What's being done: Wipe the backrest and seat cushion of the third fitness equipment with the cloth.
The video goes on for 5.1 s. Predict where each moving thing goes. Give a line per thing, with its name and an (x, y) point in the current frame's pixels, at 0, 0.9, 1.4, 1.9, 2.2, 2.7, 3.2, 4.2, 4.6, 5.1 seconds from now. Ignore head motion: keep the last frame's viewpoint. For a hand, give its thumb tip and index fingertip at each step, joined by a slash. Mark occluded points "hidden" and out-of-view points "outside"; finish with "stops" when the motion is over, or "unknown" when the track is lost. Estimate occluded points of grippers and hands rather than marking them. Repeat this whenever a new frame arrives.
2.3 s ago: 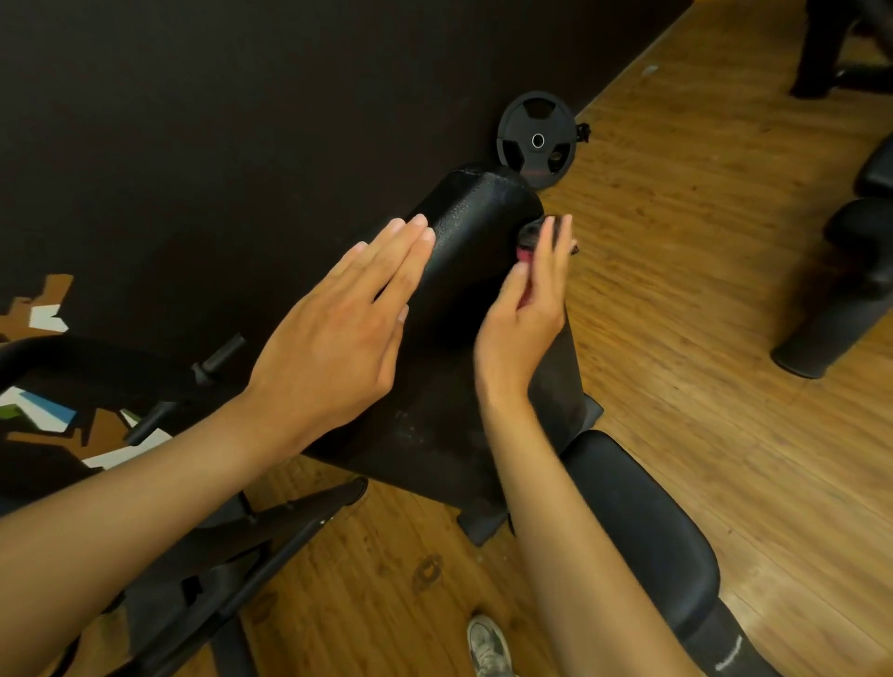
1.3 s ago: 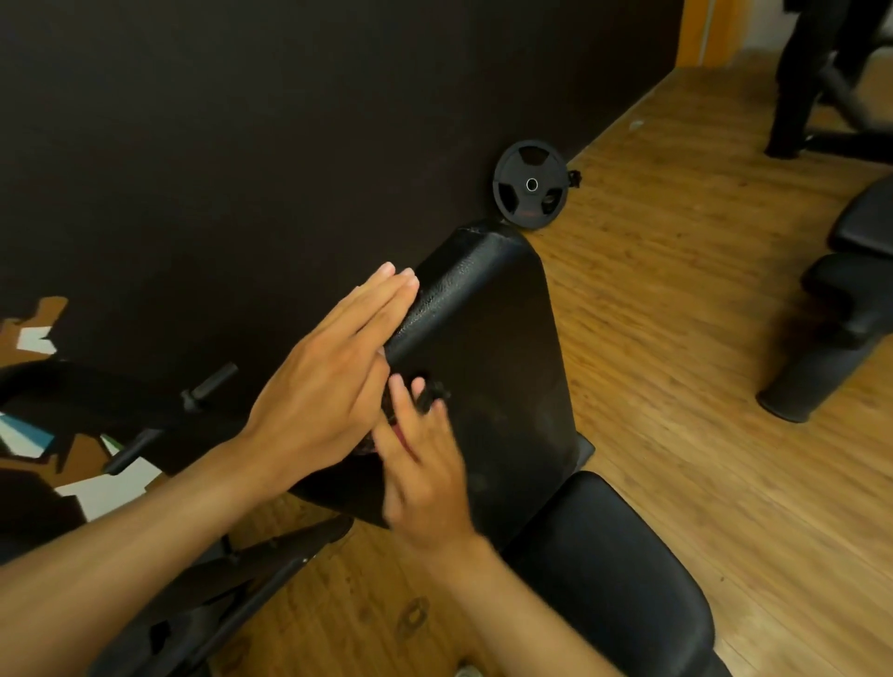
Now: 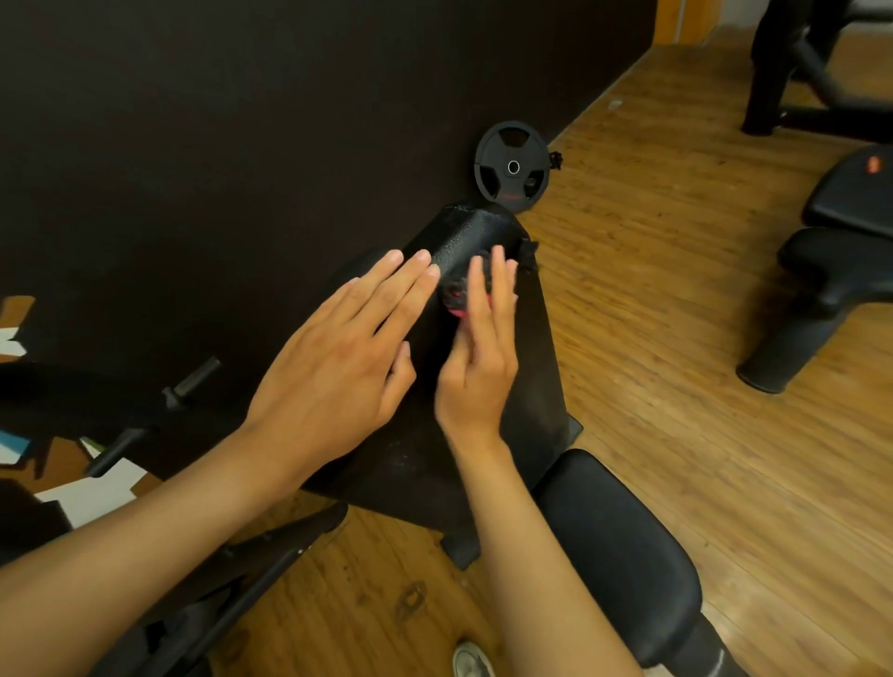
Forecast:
dark grey and pink cloth: (462, 296) (468, 244) (430, 347) (380, 428) (395, 439) (394, 424) (399, 418) (493, 394) (495, 384) (535, 376)
left hand: (404, 342)/(426, 263) (406, 340)/(392, 251) (372, 377)/(410, 309) (336, 410)/(373, 351) (352, 420)/(396, 350) (357, 412)/(399, 358) (356, 409)/(397, 355) (347, 406)/(396, 355) (352, 405)/(396, 362) (378, 420)/(413, 356)
right hand: (472, 321)/(485, 263) (500, 268)/(467, 210) (430, 378)/(441, 316) (381, 451)/(409, 402) (343, 472)/(371, 422) (391, 446)/(419, 396) (396, 432)/(427, 386) (484, 413)/(518, 382) (484, 396)/(504, 371) (527, 381)/(542, 365)

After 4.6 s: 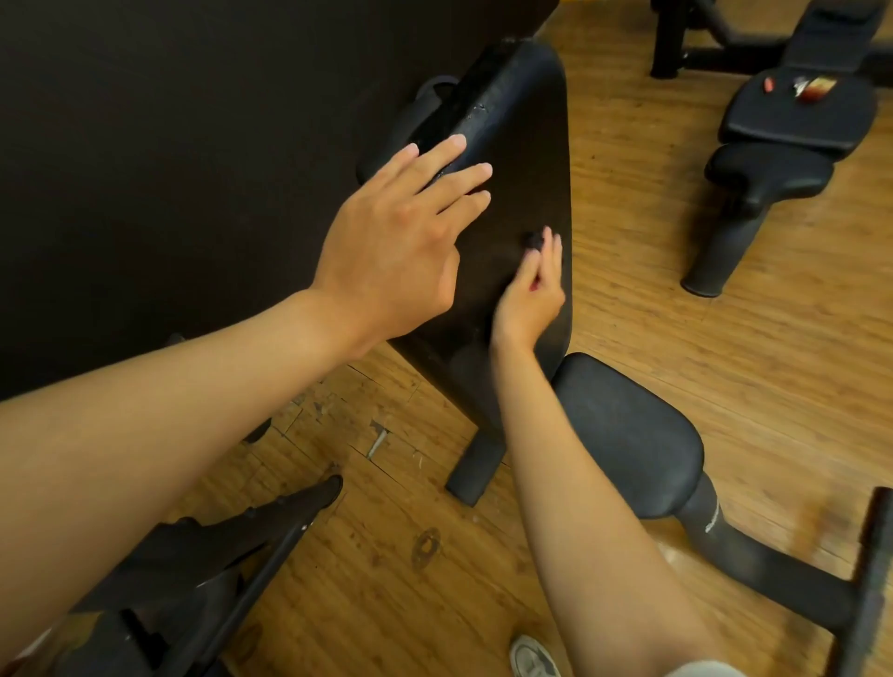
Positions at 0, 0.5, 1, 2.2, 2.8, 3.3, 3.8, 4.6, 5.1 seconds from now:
dark grey and pink cloth: (536, 244) (562, 244) (572, 266) (522, 216) (507, 271) (500, 349) (512, 347) (521, 361) (523, 392)
left hand: (446, 225)/(477, 186) (466, 248)/(488, 185) (471, 252)/(496, 179) (470, 245)/(496, 177) (475, 248)/(492, 187) (474, 276)/(477, 238) (473, 285)/(461, 265) unknown
right hand: (529, 255)/(541, 233) (558, 246)/(565, 236) (575, 272)/(577, 264) (523, 228)/(536, 186) (501, 281)/(521, 251) (499, 359)/(513, 337) (511, 358)/(525, 336) (520, 374)/(532, 349) (526, 405)/(535, 387)

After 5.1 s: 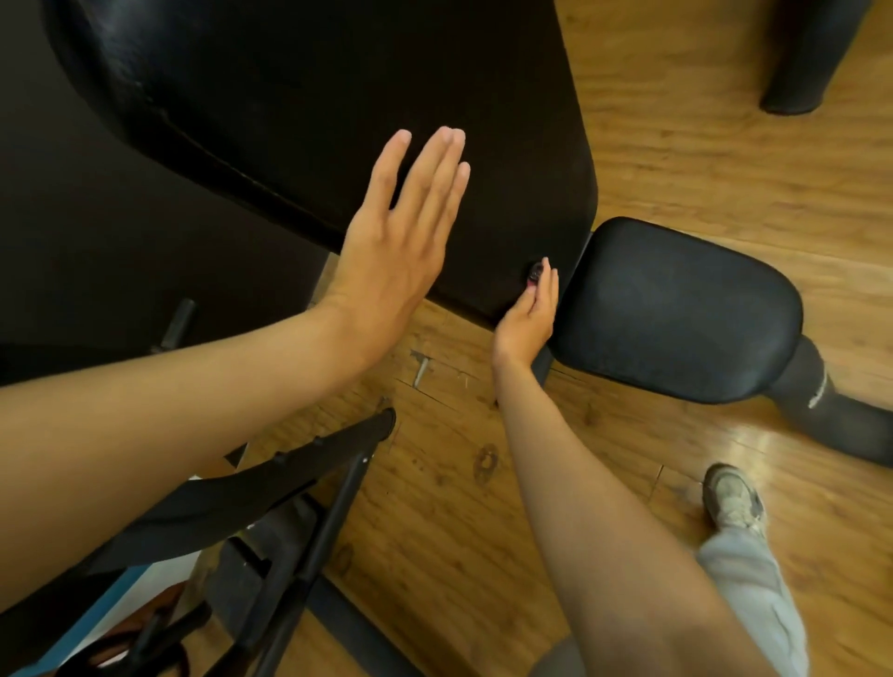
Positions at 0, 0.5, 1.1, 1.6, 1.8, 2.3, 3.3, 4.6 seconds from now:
dark grey and pink cloth: (534, 274) (538, 305) (524, 299) (568, 280) (596, 173) (572, 148) (573, 251) (391, 123)
right hand: (540, 289)/(550, 264) (537, 317)/(549, 291) (524, 309)/(538, 279) (565, 281)/(573, 265) (591, 184)/(600, 176) (575, 163)/(585, 122) (572, 257)/(582, 241) (391, 145)/(395, 59)

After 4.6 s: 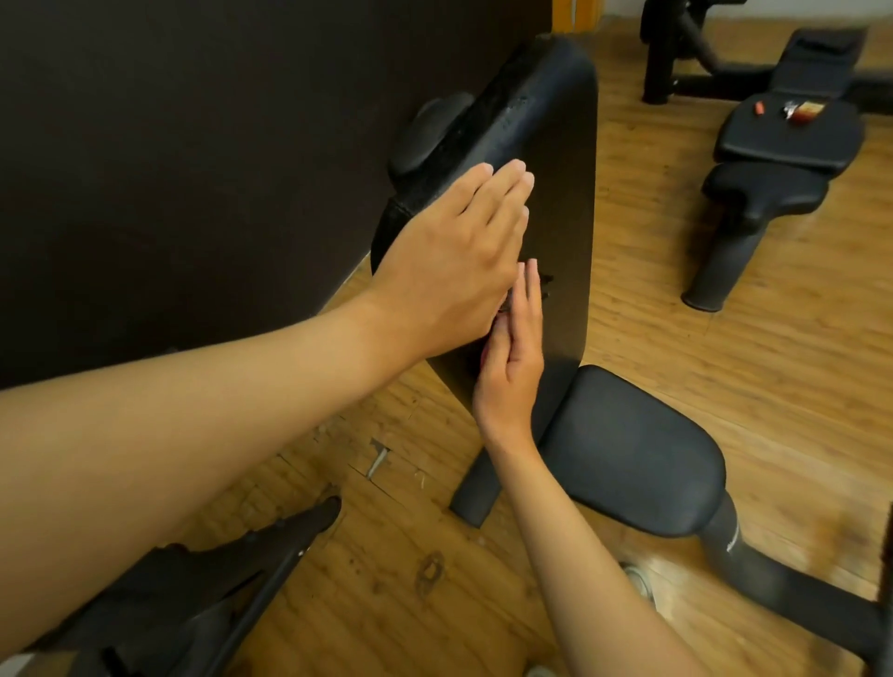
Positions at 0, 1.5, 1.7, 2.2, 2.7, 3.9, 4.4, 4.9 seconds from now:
dark grey and pink cloth: (508, 302) (585, 345) (574, 363) (576, 369) (544, 402) (553, 305) (519, 361) (540, 408)
left hand: (524, 261)/(529, 193) (551, 381)/(579, 325) (551, 379)/(580, 325) (551, 379)/(577, 324) (542, 368)/(572, 314) (487, 342)/(531, 179) (470, 376)/(531, 261) unknown
right hand: (504, 314)/(522, 268) (586, 353)/(592, 337) (574, 372)/(583, 355) (575, 374)/(582, 361) (545, 410)/(557, 388) (550, 326)/(564, 292) (518, 379)/(532, 340) (536, 418)/(548, 390)

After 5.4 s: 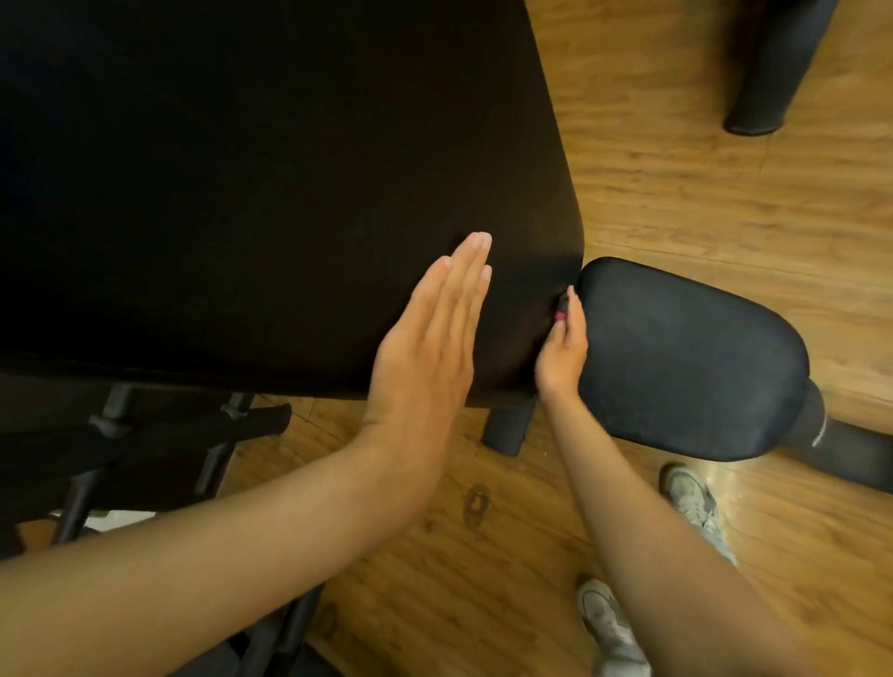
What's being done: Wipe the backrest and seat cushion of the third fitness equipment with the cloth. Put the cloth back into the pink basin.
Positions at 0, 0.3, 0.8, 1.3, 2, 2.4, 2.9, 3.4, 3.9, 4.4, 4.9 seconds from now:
dark grey and pink cloth: (561, 309) (589, 248) (524, 212) (199, 257) (535, 351) (529, 352) (345, 250) (351, 282) outside hidden hidden
left hand: (427, 380)/(477, 295) (460, 358)/(509, 285) (415, 318)/(423, 171) unknown
right hand: (560, 324)/(567, 293) (592, 255)/(604, 240) (527, 234)/(551, 190) (216, 310)/(231, 162) (533, 366)/(545, 337) (531, 371)/(545, 342) (350, 290)/(371, 186) (478, 383)/(325, 202) outside unknown

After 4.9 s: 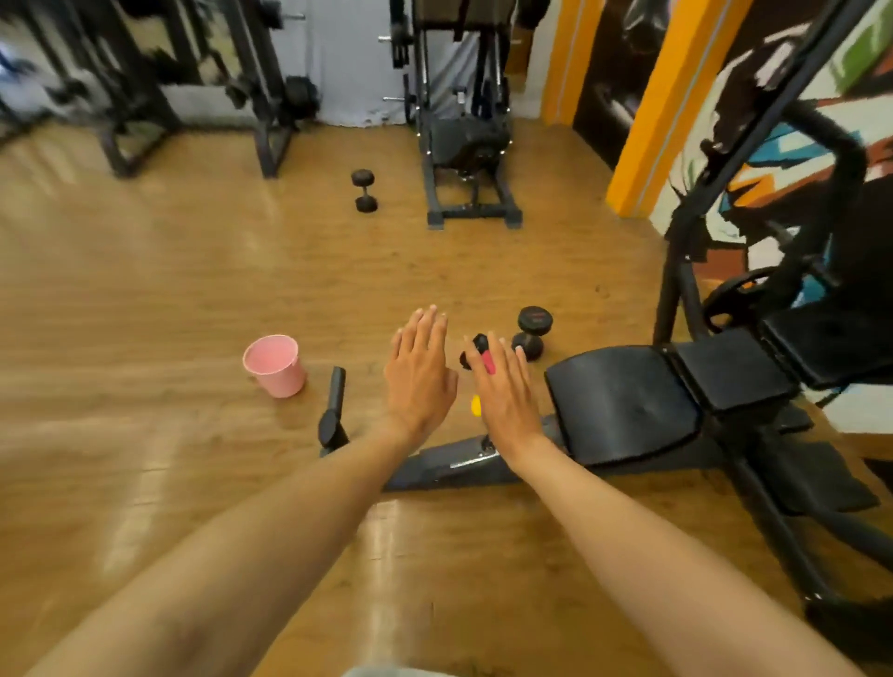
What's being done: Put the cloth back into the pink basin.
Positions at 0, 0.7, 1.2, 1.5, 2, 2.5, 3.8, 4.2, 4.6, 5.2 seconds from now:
dark grey and pink cloth: (480, 353) (173, 288) (101, 237) (86, 201) (129, 169) (174, 153) (156, 132) (164, 151) (172, 162) (154, 143)
left hand: (447, 370)/(440, 318) (147, 339)/(125, 297) (77, 269)/(63, 233) (69, 236)/(68, 202) (113, 186)/(126, 163) (177, 160)/(183, 151) (179, 129)/(170, 119) (180, 134)/(178, 147) (182, 155)/(194, 152) (158, 130)/(159, 130)
right hand: (490, 390)/(475, 352) (194, 305)/(172, 289) (132, 256)/(98, 235) (99, 215)/(87, 199) (125, 178)/(135, 170) (176, 162)/(183, 144) (159, 125)/(147, 132) (164, 149)/(161, 148) (159, 168)/(159, 163) (150, 148)/(162, 149)

